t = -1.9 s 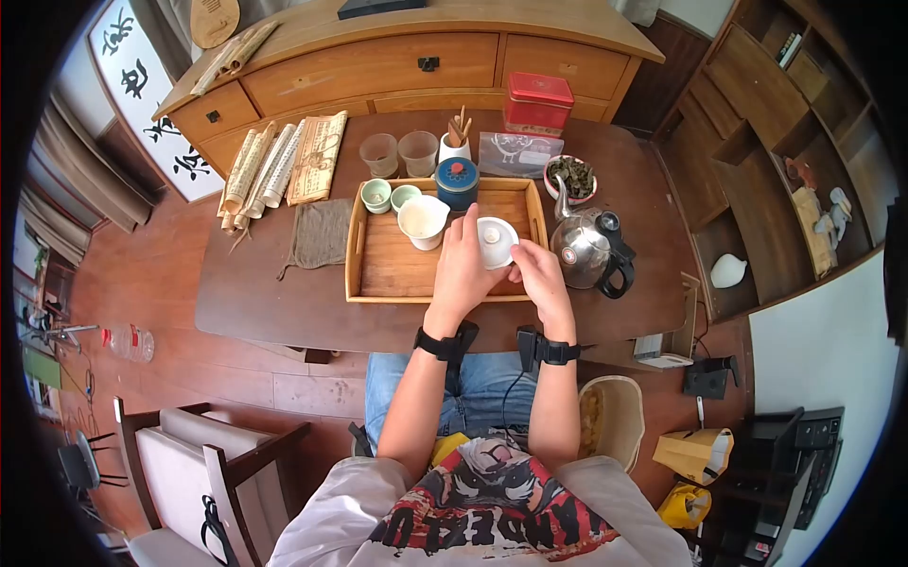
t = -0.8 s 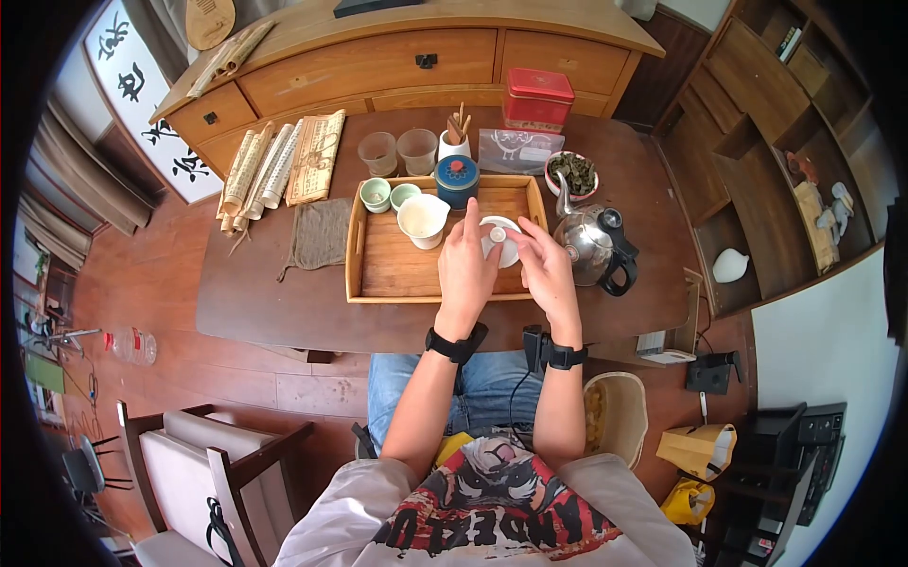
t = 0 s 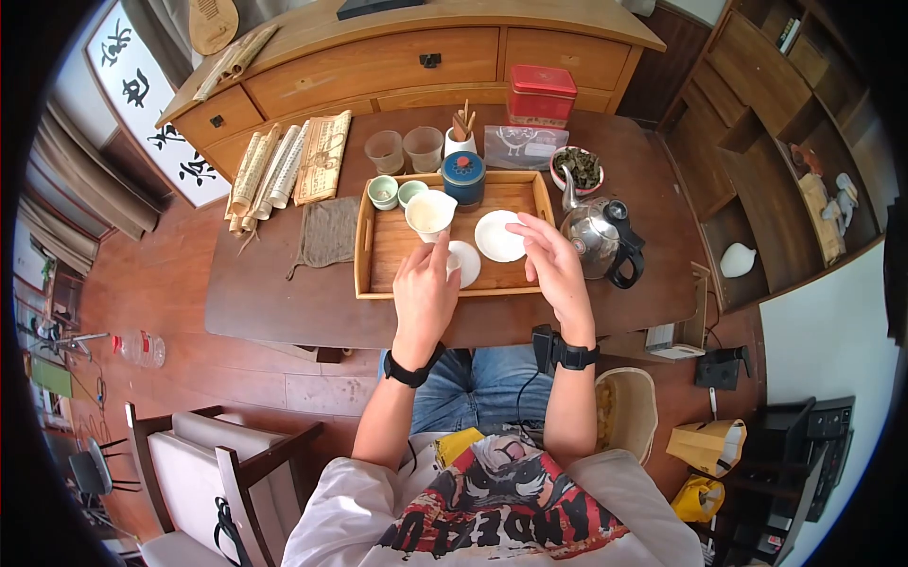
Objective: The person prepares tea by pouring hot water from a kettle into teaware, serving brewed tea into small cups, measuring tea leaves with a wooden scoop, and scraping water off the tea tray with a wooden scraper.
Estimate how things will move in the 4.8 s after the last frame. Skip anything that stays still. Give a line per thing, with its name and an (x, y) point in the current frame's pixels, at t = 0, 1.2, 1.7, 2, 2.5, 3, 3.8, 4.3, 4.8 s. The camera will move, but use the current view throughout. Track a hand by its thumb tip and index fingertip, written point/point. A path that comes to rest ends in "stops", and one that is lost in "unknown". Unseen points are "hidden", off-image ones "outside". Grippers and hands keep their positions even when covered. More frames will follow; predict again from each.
clear zip bag with blue seal: (525, 147) (515, 154) (467, 121) (329, 202) (300, 240) (356, 278) (364, 258) (362, 258) (351, 264)
left hand: (452, 271)/(446, 232) (462, 209)/(462, 201) (434, 217)/(431, 197) (289, 240)/(340, 213) (302, 269)/(298, 263) (351, 268)/(350, 265) (362, 261)/(364, 258) (363, 259)/(364, 257) (319, 264)/(314, 266)
right hand: (526, 238)/(519, 216) (520, 140)/(519, 136) (495, 97)/(493, 94) (365, 212)/(344, 201) (337, 256)/(340, 250) (375, 267)/(373, 266) (364, 277)/(373, 274) (371, 258)/(379, 262) (381, 261)/(394, 262)

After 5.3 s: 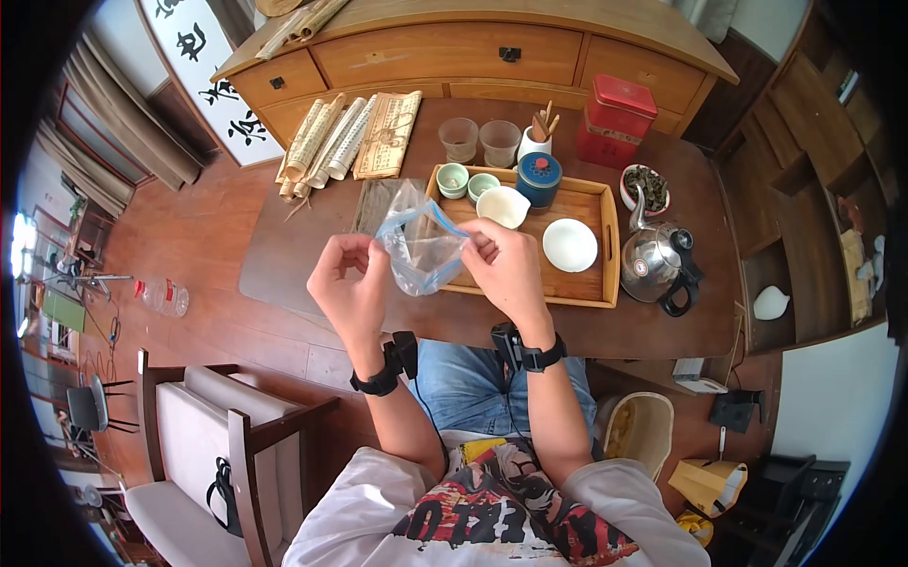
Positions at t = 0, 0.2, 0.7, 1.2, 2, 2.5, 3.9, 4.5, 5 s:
clear zip bag with blue seal: (420, 241) (418, 239) (401, 228) (433, 215) (435, 199) (442, 214) (417, 211) (419, 209) (446, 216)
wooden tea scoop: hidden hidden hidden hidden hidden hidden (540, 122) (566, 70) (488, 213)
left hand: (372, 241)/(371, 246) (362, 240)/(362, 243) (373, 220)/(421, 200) (390, 217)/(410, 206) (354, 220)/(409, 184) (388, 215)/(402, 189) (372, 227)/(390, 204) (376, 225)/(392, 201) (388, 221)/(405, 193)
right hand: (465, 245)/(460, 236) (472, 235)/(467, 224) (441, 196)/(437, 180) (418, 256)/(433, 229) (455, 212)/(424, 146) (440, 253)/(423, 200) (542, 121)/(537, 113) (589, 32)/(589, 34) (517, 182)/(519, 174)

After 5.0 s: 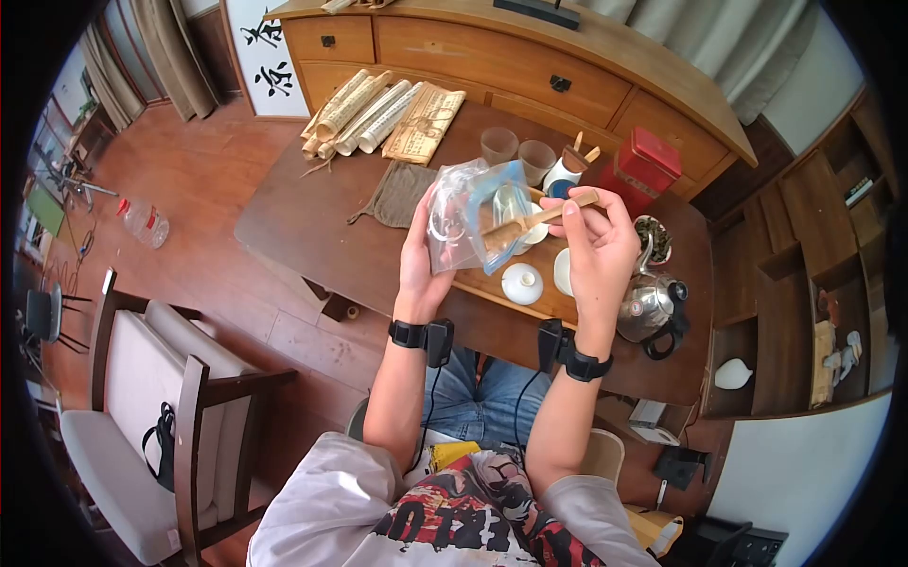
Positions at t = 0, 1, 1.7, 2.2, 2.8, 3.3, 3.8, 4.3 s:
clear zip bag with blue seal: (477, 215) (494, 231) (505, 241) (509, 240) (510, 239) (510, 238) (499, 234) (493, 235)
wooden tea scoop: (533, 221) (532, 234) (534, 245) (530, 241) (532, 239) stops
left hand: (420, 204)/(442, 183) (446, 209)/(455, 198) (440, 206)/(468, 201) (452, 210)/(473, 204) (458, 212)/(476, 203) (459, 213)/(477, 204) (442, 210)/(463, 204) (438, 212)/(462, 209)
right hand: (568, 201)/(570, 194) (551, 230)/(557, 229) (540, 236)/(552, 232) (538, 238)/(551, 236) (546, 230)/(550, 236) (547, 230)/(550, 238) (557, 235)/(558, 238) (556, 231)/(556, 234)

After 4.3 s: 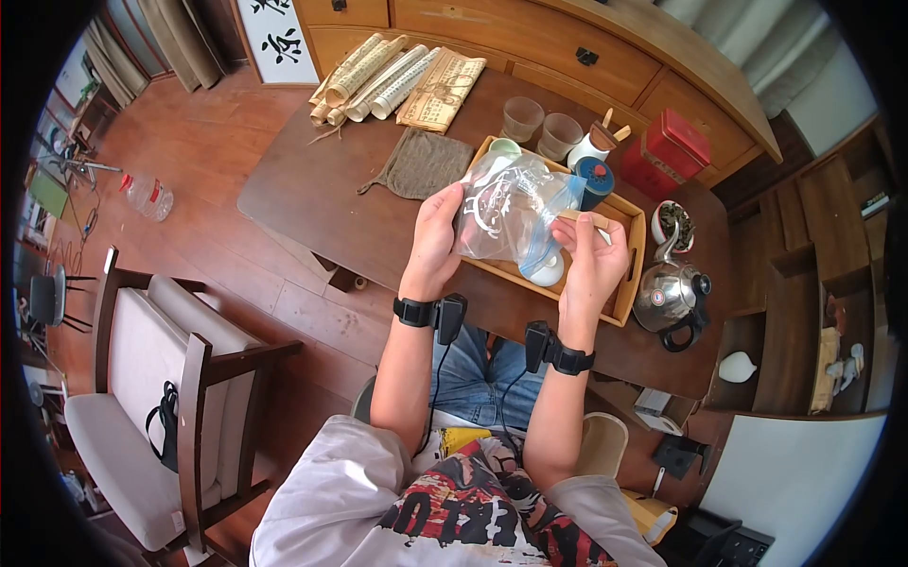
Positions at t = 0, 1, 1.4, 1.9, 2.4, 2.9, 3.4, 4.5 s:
clear zip bag with blue seal: (516, 211) (491, 196) (484, 194) (480, 192) (482, 192) (484, 194) (470, 188) (458, 169)
wooden tea scoop: (562, 214) (645, 246) (636, 267) (637, 274) (636, 271) (667, 196) (626, 122) hidden
left hand: (458, 184)/(483, 181) (440, 184)/(461, 178) (429, 185)/(451, 175) (426, 185)/(447, 173) (426, 184)/(448, 173) (431, 182)/(452, 174) (416, 180)/(438, 171) (405, 174)/(414, 163)
right hand: (585, 212)/(584, 216) (677, 259)/(675, 261) (649, 274)/(654, 273) (646, 279)/(652, 279) (650, 281)/(654, 281) (693, 204)/(697, 202) (639, 110)/(640, 105) (510, 185)/(508, 188)

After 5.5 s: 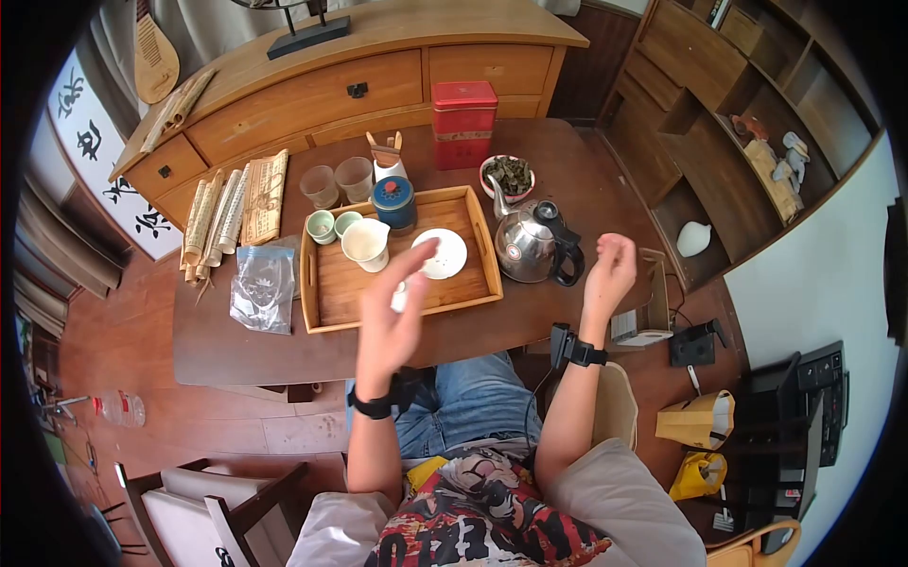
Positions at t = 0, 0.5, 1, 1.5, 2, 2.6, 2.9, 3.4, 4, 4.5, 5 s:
steel kettle with black handle: (535, 244) (554, 253) (540, 252) (541, 255) (527, 266) (524, 264) (521, 264) (520, 260) (516, 262) (516, 256) (516, 254)
left hand: (422, 275)/(429, 244) (534, 240)/(550, 204) (529, 235)/(554, 208) (509, 230)/(556, 206) (477, 237)/(532, 214) (458, 242)/(518, 217) (457, 244)/(514, 218) (459, 242)/(510, 215) (464, 242)/(510, 218) (461, 237)/(506, 210) (456, 237)/(505, 211)
right hand: (617, 235)/(603, 241) (593, 241)/(560, 253) (593, 238)/(569, 246) (614, 202)/(598, 224) (599, 189)/(591, 215) (583, 177)/(586, 210) (579, 176)/(583, 211) (577, 171)/(583, 207) (571, 170)/(582, 207) (572, 162)/(580, 199) (569, 160)/(580, 198)

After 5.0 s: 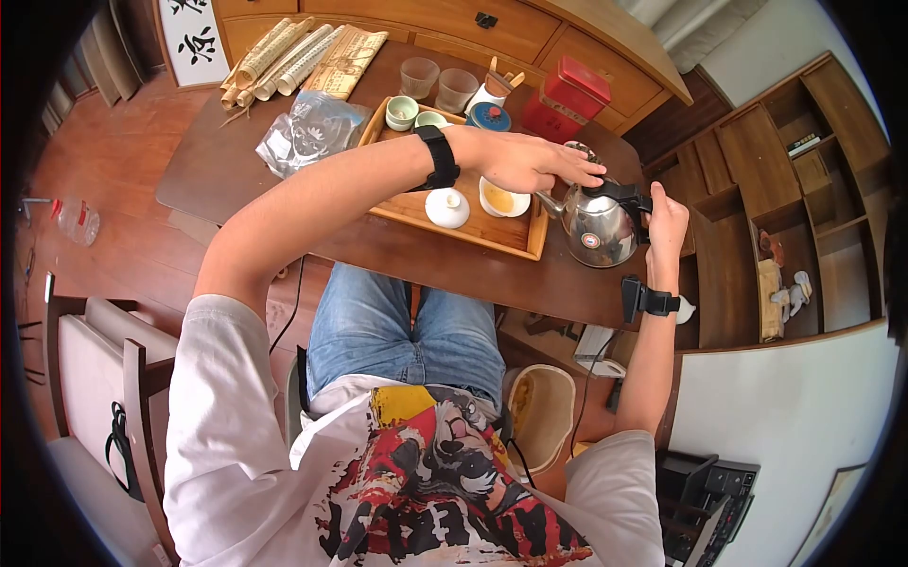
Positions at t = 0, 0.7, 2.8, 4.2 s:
right hand: (655, 180)/(648, 213) (655, 178)/(648, 213) (645, 176)/(644, 213) (660, 222)/(647, 240)

